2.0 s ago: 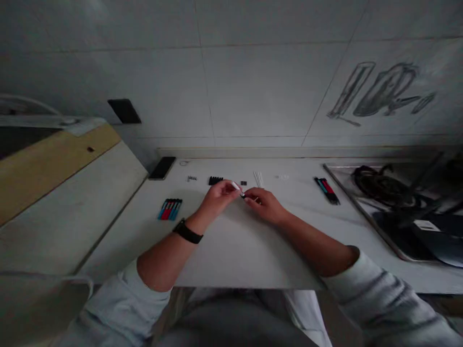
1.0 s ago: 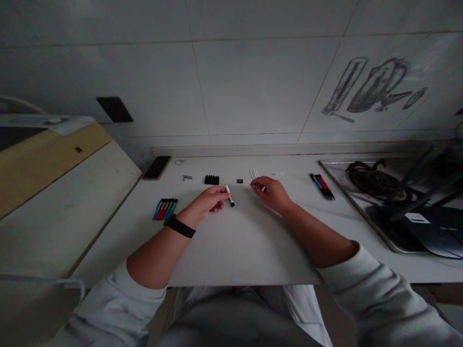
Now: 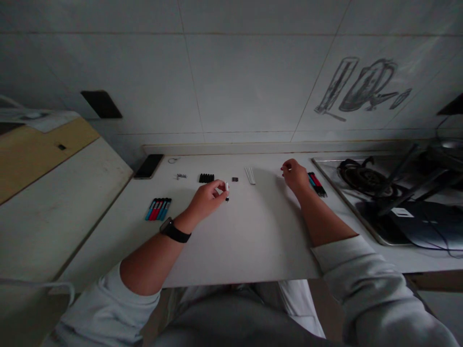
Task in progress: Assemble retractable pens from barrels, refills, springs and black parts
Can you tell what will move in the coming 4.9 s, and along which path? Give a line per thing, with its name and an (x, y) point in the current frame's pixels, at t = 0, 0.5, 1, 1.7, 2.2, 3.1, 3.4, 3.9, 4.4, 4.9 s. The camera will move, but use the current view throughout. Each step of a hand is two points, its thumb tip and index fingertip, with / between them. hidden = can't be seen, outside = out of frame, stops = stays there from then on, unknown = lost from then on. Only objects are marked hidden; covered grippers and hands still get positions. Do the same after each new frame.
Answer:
white pen barrel with black clicker: (227, 192) (225, 195) (231, 195) (241, 189) (244, 214) stops
black pen grip section: (213, 177) (213, 177) (213, 177) (213, 177) (213, 177) (213, 177) (213, 177) (213, 177) (218, 179) (236, 174)
small white clicker insert: (265, 181) (240, 192) (239, 192) hidden hidden hidden hidden hidden hidden hidden
left hand: (228, 193)/(227, 191) (229, 194)/(232, 191) (230, 198)/(233, 196) (229, 191)/(230, 188) (174, 176)/(175, 168) (196, 189)/(198, 190) (235, 212)/(235, 211) (234, 207)/(234, 204) (234, 201)/(234, 197) (226, 190)/(227, 188)

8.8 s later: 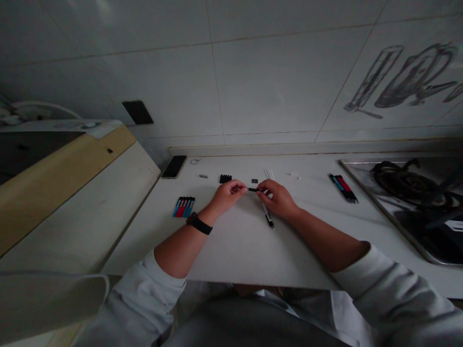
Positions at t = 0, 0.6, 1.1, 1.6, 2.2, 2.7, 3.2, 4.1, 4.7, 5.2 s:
right hand: (258, 193)/(257, 190) (259, 193)/(257, 191) (259, 190)/(256, 180) (264, 188)/(258, 184) (262, 189)/(258, 189) (258, 190)/(257, 190) (257, 191)/(257, 190) (279, 187)/(275, 186) (279, 186)/(275, 186) (270, 195)/(268, 195)

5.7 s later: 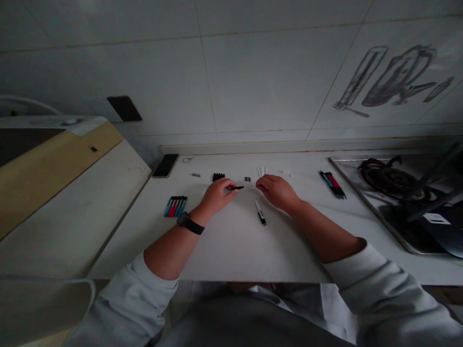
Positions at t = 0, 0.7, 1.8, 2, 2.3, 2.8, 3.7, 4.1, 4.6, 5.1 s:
white pen barrel with black clicker: (260, 213) (260, 213) (260, 213) (261, 216) (264, 210) (263, 185) (258, 186) (254, 190) stops
white pen refill: (251, 186) (250, 188) (244, 176) (237, 172) (240, 175) (245, 179) (249, 187) hidden hidden hidden
right hand: (260, 186)/(257, 189) (257, 186)/(254, 189) (257, 187)/(257, 186) (253, 206)/(261, 207) (255, 205)/(258, 205) (258, 185)/(257, 184) (255, 186)/(253, 186) (253, 190)/(251, 189) stops

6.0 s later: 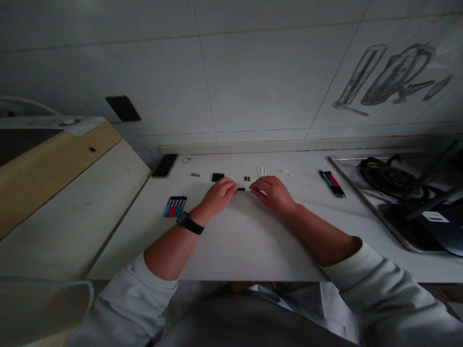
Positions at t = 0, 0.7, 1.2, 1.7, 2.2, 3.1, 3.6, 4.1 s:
white pen barrel with black clicker: (254, 190) (253, 190) (253, 190) (253, 189) (263, 175) (270, 173) (270, 174) (324, 150)
black pen grip section: (241, 189) (241, 189) (241, 190) (240, 189) (255, 190) (267, 190) (266, 190) (311, 167)
silver pen tip: hidden hidden hidden hidden (252, 196) (265, 199) (264, 198) (305, 175)
right hand: (252, 190)/(250, 190) (252, 191)/(249, 190) (252, 191)/(250, 191) (253, 190)/(250, 188) (263, 173)/(262, 172) (271, 168)/(271, 160) (271, 167)/(272, 161) (325, 144)/(330, 136)

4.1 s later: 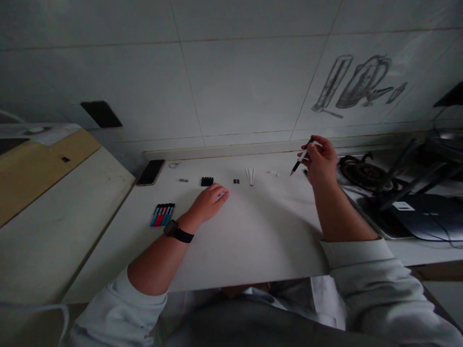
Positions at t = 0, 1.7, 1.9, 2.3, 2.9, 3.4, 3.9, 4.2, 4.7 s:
white pen barrel with black clicker: (306, 150) (318, 186) stops
right hand: (307, 145)/(311, 137) (306, 173)/(306, 171) (307, 172)/(306, 171) (307, 173)/(306, 170) (307, 170)/(305, 168) (305, 172)/(304, 169) (305, 172)/(304, 170) (327, 151)/(324, 149) (291, 157)/(284, 153)

